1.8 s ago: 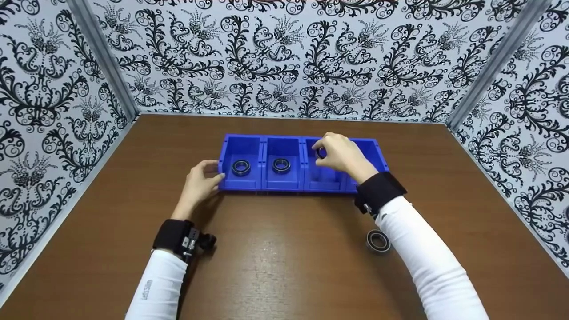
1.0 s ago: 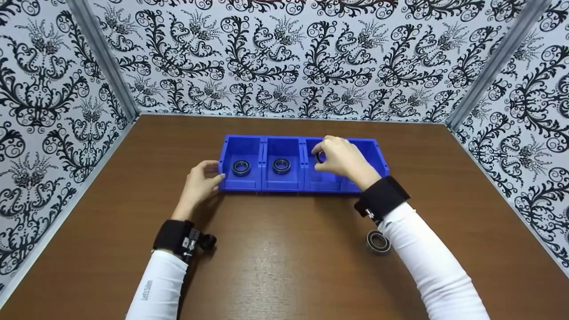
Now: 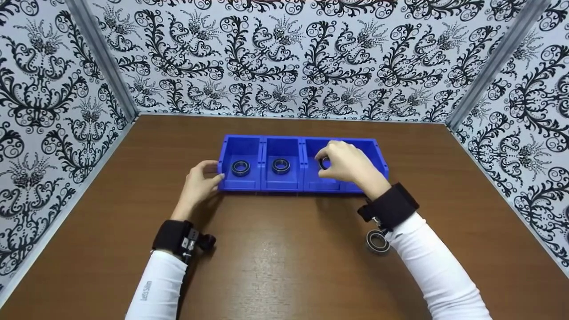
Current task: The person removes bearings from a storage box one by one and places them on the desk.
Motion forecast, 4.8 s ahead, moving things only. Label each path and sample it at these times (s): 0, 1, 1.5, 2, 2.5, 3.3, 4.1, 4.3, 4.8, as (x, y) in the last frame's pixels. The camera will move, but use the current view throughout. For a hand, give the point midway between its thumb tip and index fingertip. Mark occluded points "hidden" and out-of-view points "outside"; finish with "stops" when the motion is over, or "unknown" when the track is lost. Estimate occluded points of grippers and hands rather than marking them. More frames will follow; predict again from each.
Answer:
black and silver ball bearing: (325, 164) (328, 173) (328, 181) (328, 189) (329, 198) (329, 210) (331, 223) (331, 227) (330, 235)
right hand: (320, 168) (323, 179) (323, 188) (324, 196) (325, 204) (326, 218) (327, 230) (328, 235) (327, 241)

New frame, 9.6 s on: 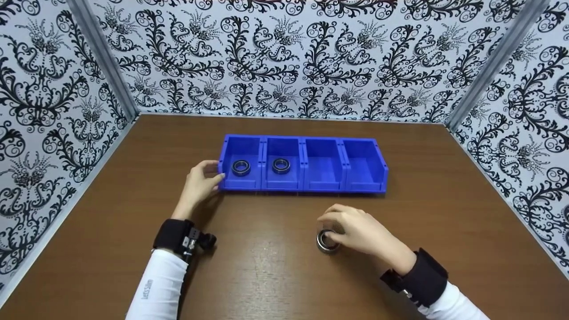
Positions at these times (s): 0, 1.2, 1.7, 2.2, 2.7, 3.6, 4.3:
right hand: (325, 230) (370, 184) (386, 177) (386, 174) (384, 172) stops

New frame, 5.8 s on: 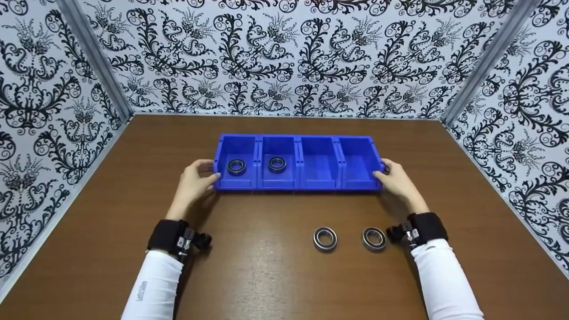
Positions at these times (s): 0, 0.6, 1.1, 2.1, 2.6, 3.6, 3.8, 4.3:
left hand: (218, 170) (215, 170) (214, 162) (247, 154) (263, 155) (284, 159) (285, 162) (285, 165)

